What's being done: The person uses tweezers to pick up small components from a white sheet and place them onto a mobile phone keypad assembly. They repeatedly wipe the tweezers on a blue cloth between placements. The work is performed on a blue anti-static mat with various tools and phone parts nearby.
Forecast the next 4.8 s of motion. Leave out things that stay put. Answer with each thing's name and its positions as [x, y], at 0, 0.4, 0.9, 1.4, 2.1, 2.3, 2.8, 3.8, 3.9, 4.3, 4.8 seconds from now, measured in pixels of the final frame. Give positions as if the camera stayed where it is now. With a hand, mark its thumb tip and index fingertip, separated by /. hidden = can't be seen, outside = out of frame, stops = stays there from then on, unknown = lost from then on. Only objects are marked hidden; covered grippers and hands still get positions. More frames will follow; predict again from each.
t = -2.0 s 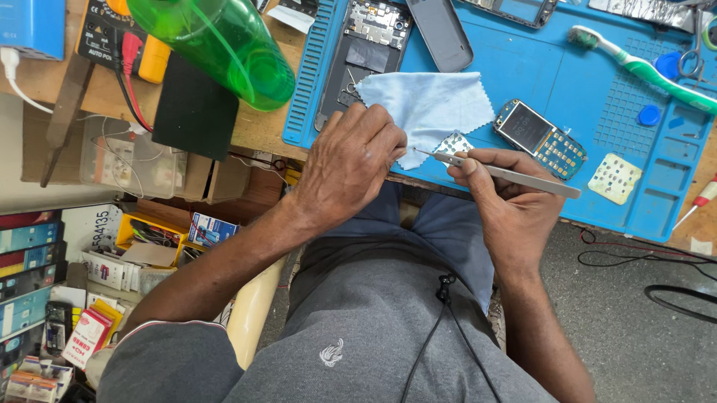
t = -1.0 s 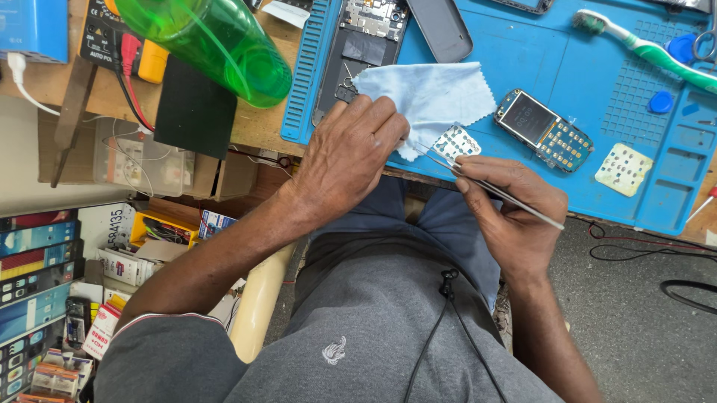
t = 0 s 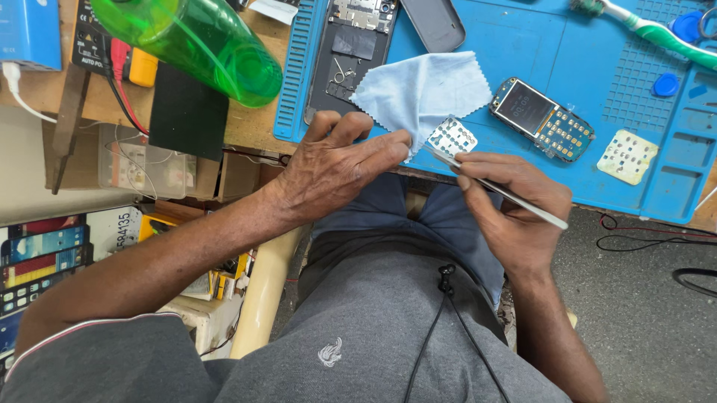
metal tweezers: [500, 190] [511, 187] [508, 186] [491, 191] [498, 191] [500, 192] [500, 192] [481, 199] [479, 198] stops
left hand: [387, 162]/[400, 152] [372, 158]/[392, 153] [388, 139]/[405, 132] [376, 144]/[391, 137] [390, 153]/[407, 140] [391, 174]/[408, 140] [399, 189]/[409, 141] [397, 176]/[400, 148] stops
right hand: [461, 178]/[465, 166] [476, 177]/[481, 166] [474, 176]/[479, 162] [460, 180]/[467, 165] [469, 180]/[476, 168] [469, 180]/[479, 169] [472, 179]/[480, 167] [452, 183]/[457, 175] [450, 184]/[456, 175] [448, 180]/[456, 171] [446, 181]/[453, 171]

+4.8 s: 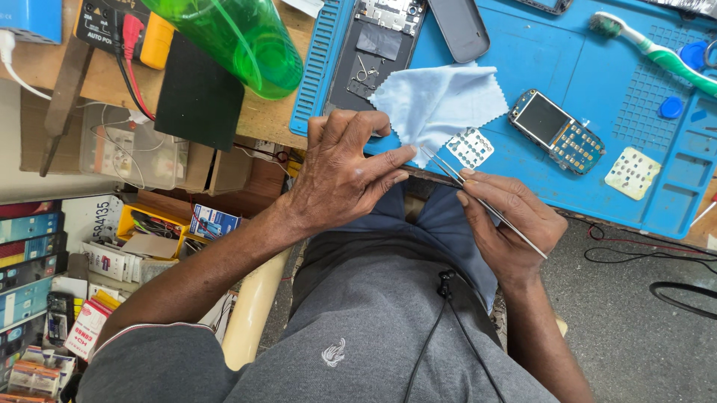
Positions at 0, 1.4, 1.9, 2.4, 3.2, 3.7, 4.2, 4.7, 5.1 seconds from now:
metal tweezers: [490, 207] [505, 190] [489, 204] [492, 202] [503, 201] [506, 203] [508, 201] [509, 200] [483, 202]
left hand: [406, 183]/[413, 154] [408, 171]/[410, 151] [406, 174]/[408, 155] [405, 173]/[409, 152] [410, 162]/[415, 144] [415, 189]/[420, 143] [405, 162]/[401, 138] [400, 150]/[397, 132] [396, 159]/[396, 142]
right hand: [459, 191]/[470, 182] [476, 179]/[486, 166] [462, 194]/[469, 185] [463, 190]/[474, 178] [472, 185]/[484, 175] [476, 188]/[489, 178] [477, 185]/[490, 175] [477, 183]/[492, 173] [456, 189]/[469, 180]

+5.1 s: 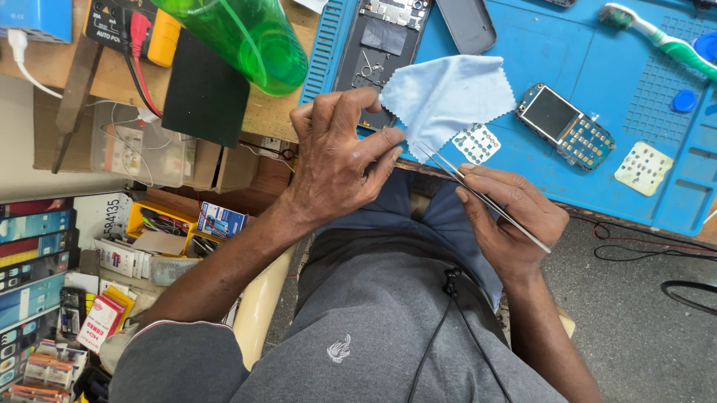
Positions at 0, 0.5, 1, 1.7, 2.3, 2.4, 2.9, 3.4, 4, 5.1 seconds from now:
metal tweezers: [485, 198] [484, 191] [513, 196] [699, 198] [693, 186] [691, 186] [691, 208] [642, 238] [652, 236] [639, 234]
left hand: [398, 156]/[398, 140] [397, 162]/[403, 141] [396, 163]/[400, 141] [538, 178]/[557, 156] [555, 180]/[569, 156] [556, 180]/[570, 156] [552, 177]/[572, 155] [552, 169]/[571, 150] [552, 171]/[573, 152] [568, 178]/[581, 158]
right hand: [458, 186]/[470, 176] [459, 182]/[468, 172] [488, 183]/[496, 172] [675, 181]/[678, 179] [676, 173]/[675, 172] [676, 172]/[674, 173] [673, 196]/[680, 189] [615, 221]/[638, 217] [630, 221]/[644, 213] [613, 221]/[634, 215]

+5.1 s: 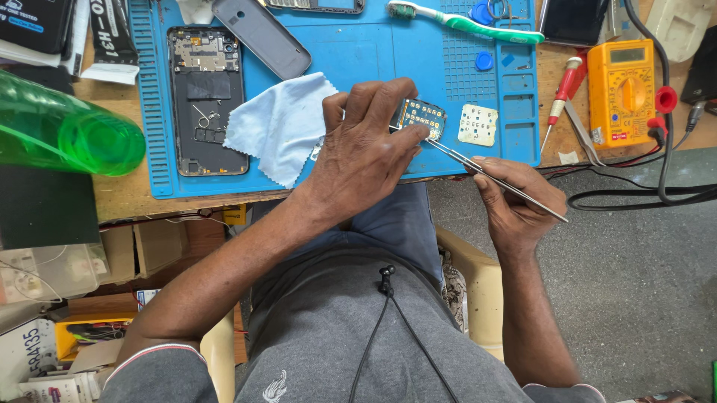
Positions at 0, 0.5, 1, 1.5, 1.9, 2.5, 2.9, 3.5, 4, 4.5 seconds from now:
metal tweezers: [497, 180] [496, 182] [500, 180] [495, 181] [499, 182] [497, 181] [494, 183] [501, 177] [510, 165] [508, 172]
right hand: [476, 176]/[487, 165] [472, 175]/[484, 166] [477, 173]/[484, 163] [472, 175]/[484, 164] [478, 176]/[488, 165] [474, 176]/[486, 167] [470, 176]/[482, 167] [480, 171]/[486, 160] [489, 160]/[497, 149] [487, 165]/[494, 154]

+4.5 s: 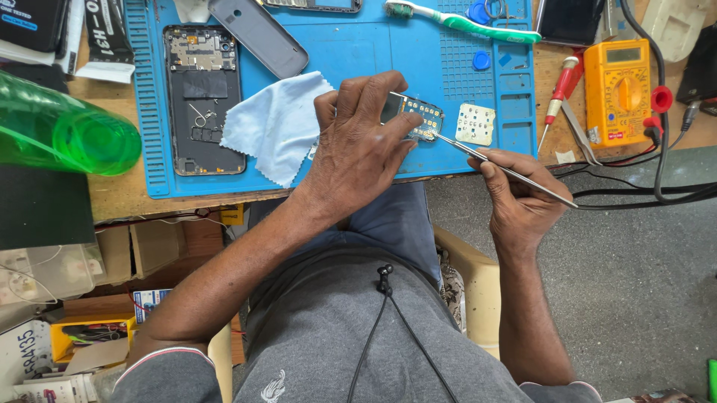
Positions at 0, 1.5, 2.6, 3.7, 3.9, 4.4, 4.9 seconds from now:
metal tweezers: [505, 170] [503, 172] [407, 199] [407, 191] [409, 182] [405, 192] [417, 165]
white keypad dome sheet: [314, 149] [314, 149] [314, 149] [326, 158] stops
left hand: [412, 147]/[417, 124] [414, 149]/[417, 129] [324, 195]/[322, 167] [336, 210]/[336, 172] [334, 209]/[335, 171] [334, 210]/[334, 171] [325, 197]/[318, 159]
right hand: [485, 164]/[492, 153] [482, 165]/[488, 157] [383, 189]/[389, 181] [383, 185]/[382, 175] [388, 180]/[386, 168] [383, 183]/[381, 175] [401, 160]/[405, 149]

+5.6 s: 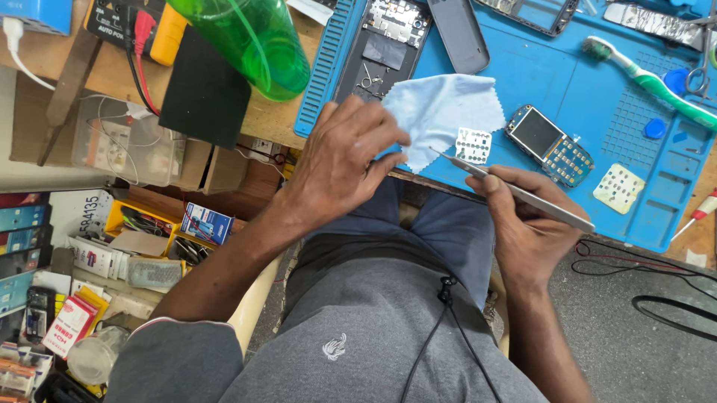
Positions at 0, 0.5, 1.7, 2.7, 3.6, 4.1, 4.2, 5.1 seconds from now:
metal tweezers: [513, 190] [504, 182] [538, 196] [483, 209] [502, 205] [503, 204] [505, 206] [508, 201]
light blue cleaning cloth: [445, 113] [442, 112] [443, 116] [444, 114] [442, 111] [450, 111] [450, 112] [460, 108]
left hand: [401, 160]/[403, 143] [407, 153]/[403, 145] [415, 191]/[413, 159] [387, 183]/[412, 163] [395, 167]/[386, 151] [406, 173]/[417, 146] [410, 176]/[418, 146] [429, 155]/[421, 135]
right hand: [495, 177]/[496, 171] [482, 172]/[485, 166] [527, 185]/[526, 178] [461, 200]/[468, 189] [476, 191]/[485, 182] [482, 192]/[491, 181] [480, 193]/[491, 182] [487, 188]/[498, 178]

